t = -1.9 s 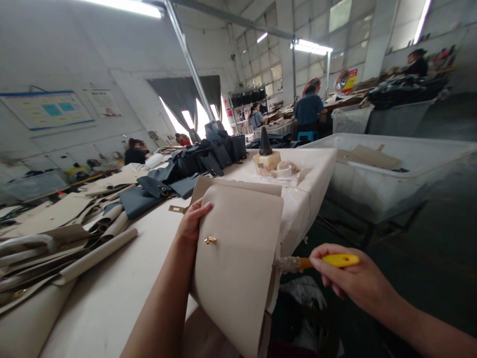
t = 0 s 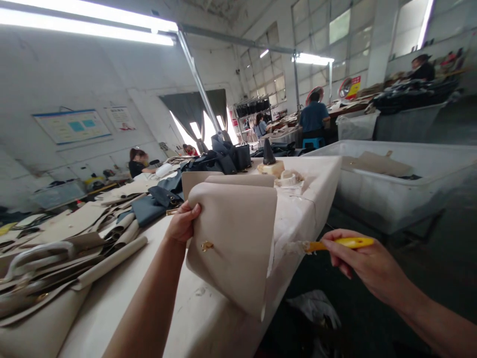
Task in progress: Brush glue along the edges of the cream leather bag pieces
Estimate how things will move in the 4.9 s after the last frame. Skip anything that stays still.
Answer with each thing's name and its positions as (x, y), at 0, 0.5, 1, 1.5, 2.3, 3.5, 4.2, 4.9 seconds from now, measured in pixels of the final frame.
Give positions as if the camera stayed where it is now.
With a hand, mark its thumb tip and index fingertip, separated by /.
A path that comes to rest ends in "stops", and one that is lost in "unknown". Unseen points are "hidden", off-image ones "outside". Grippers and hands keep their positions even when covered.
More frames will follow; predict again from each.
cream leather bag piece: (231, 239) (231, 247) (231, 246) (232, 249) (226, 252) (221, 276) (225, 251) (233, 263)
yellow-handled glue brush: (329, 245) (288, 234) (284, 217) (283, 208) (297, 251) (290, 258) (330, 231) (330, 234)
left hand: (201, 208)/(203, 202) (203, 224)/(205, 218) (205, 223)/(206, 216) (206, 224)/(207, 216) (186, 232)/(198, 217) (197, 220)/(197, 215) (209, 189)/(212, 182) (205, 212)/(208, 204)
right hand: (322, 240)/(322, 242) (284, 230)/(285, 234) (280, 218)/(281, 221) (280, 209)/(280, 214) (291, 244)/(295, 248) (284, 253)/(287, 258) (322, 227)/(323, 229) (325, 227)/(327, 229)

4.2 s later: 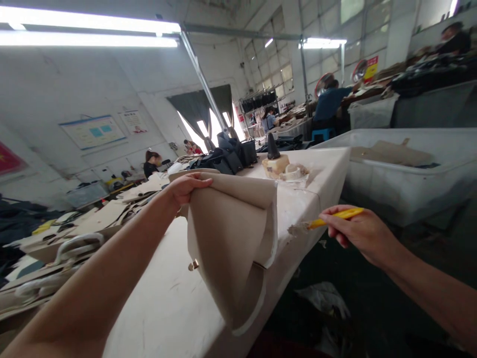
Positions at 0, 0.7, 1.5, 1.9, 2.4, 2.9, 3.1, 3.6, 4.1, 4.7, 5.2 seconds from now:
cream leather bag piece: (230, 239) (236, 248) (238, 245) (238, 244) (239, 239) (238, 237) (238, 238) (240, 239) (240, 239) (240, 246) (240, 250)
yellow-handled glue brush: (326, 220) (327, 223) (304, 208) (300, 223) (302, 216) (303, 207) (301, 217) (307, 208) (313, 249) (300, 265) (302, 267)
left hand: (213, 184)/(216, 178) (210, 205)/(214, 197) (210, 198)/(211, 191) (209, 200)/(208, 193) (210, 199)/(208, 193) (209, 199)/(207, 191) (208, 198)/(207, 190) (208, 196)/(210, 189) (212, 194)/(213, 187) (214, 201)/(216, 195) (213, 203)/(216, 197)
right hand: (319, 216)/(321, 218) (321, 216)/(325, 218) (300, 203)/(306, 204) (295, 217)/(300, 219) (296, 207)/(302, 210) (297, 197)/(299, 207) (295, 204)/(298, 214) (299, 200)/(306, 213) (308, 248)/(308, 254) (295, 268)/(296, 273) (299, 274)/(298, 280)

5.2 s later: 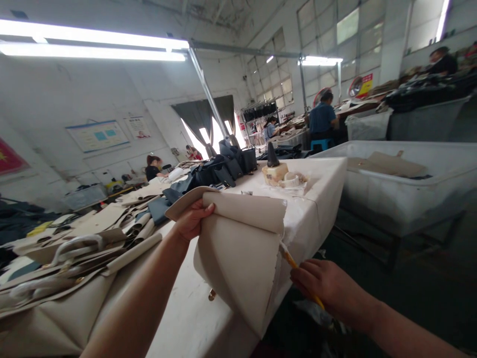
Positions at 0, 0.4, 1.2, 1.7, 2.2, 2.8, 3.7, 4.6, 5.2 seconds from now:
cream leather bag piece: (240, 253) (241, 254) (243, 255) (243, 252) (239, 246) (237, 196) (237, 224) (233, 221) (233, 227)
yellow-handled glue brush: (300, 271) (309, 261) (312, 272) (311, 265) (353, 220) (364, 225) (314, 165) (307, 188) (301, 210)
left hand: (215, 206)/(218, 201) (216, 210)/(218, 204) (216, 214)/(218, 207) (215, 214)/(217, 207) (211, 203)/(211, 196) (206, 171)/(206, 162) (201, 209)/(200, 203) (201, 206)/(201, 200) (201, 211)/(203, 204)
right hand: (297, 278)/(295, 284) (307, 261)/(306, 270) (305, 260)/(307, 275) (306, 251)/(308, 262) (352, 212)/(354, 219) (361, 218)/(364, 222) (314, 160)/(313, 164) unknown

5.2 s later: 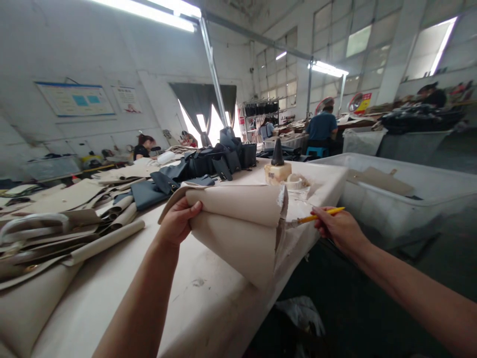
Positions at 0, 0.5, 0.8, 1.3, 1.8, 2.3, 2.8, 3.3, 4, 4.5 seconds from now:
cream leather bag piece: (238, 227) (237, 226) (237, 225) (238, 235) (234, 235) (234, 238) (232, 247) (233, 252) stops
yellow-handled glue brush: (315, 217) (306, 240) (308, 239) (307, 235) (309, 228) (301, 237) (302, 280) (307, 258) (309, 256) (305, 277)
left hand: (203, 203)/(204, 196) (200, 204)/(203, 196) (199, 205)/(201, 198) (198, 209)/(200, 203) (188, 212)/(192, 206) (190, 212)/(193, 204) (181, 230)/(184, 225) (179, 240)/(184, 233) (180, 241)/(184, 235) (180, 243)/(184, 237)
right hand: (309, 208)/(313, 215) (300, 227)/(306, 240) (300, 227)/(306, 241) (299, 224)/(304, 237) (304, 226)/(306, 231) (296, 239)/(297, 242) (295, 268)/(298, 275) (303, 247)/(305, 256) (304, 251)/(307, 259) (301, 268)/(301, 276)

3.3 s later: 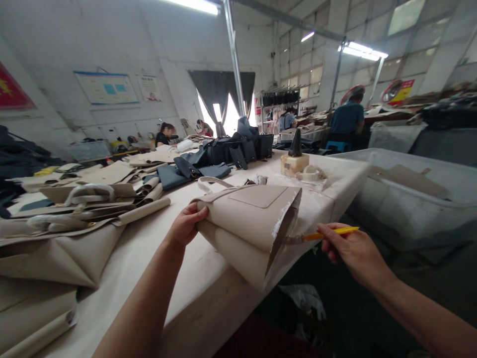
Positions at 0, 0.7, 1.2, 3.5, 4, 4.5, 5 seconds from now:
cream leather bag piece: (252, 225) (251, 225) (251, 226) hidden (235, 239) (258, 192) (258, 205)
yellow-handled glue brush: (319, 235) (321, 234) (316, 250) hidden hidden (420, 273) (384, 226)
right hand: (316, 224)/(317, 234) (317, 228)/(318, 237) (313, 241)/(312, 250) unknown

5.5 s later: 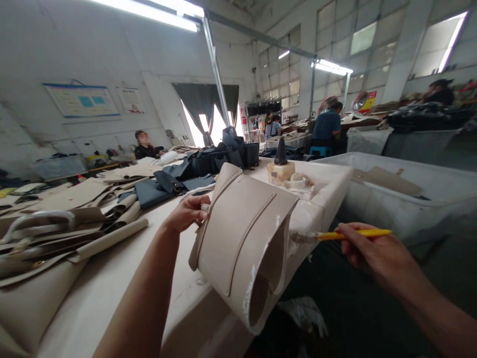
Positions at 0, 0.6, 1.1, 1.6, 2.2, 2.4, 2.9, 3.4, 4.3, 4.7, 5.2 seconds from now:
yellow-handled glue brush: (339, 236) (314, 235) (316, 256) (326, 280) (324, 271) (322, 277) (328, 242) (323, 286) (329, 276) (312, 282) (316, 282)
left hand: (209, 216)/(207, 211) (219, 218)/(214, 214) stops
right hand: (337, 225)/(335, 235) (306, 225)/(312, 236) (310, 241)/(315, 258) (320, 264)/(323, 283) (320, 258)/(323, 276) (321, 265)/(326, 285) (321, 235)/(322, 247) (321, 267)/(326, 289) (326, 260)/(329, 284) (312, 261)/(315, 284) (315, 261)/(318, 285)

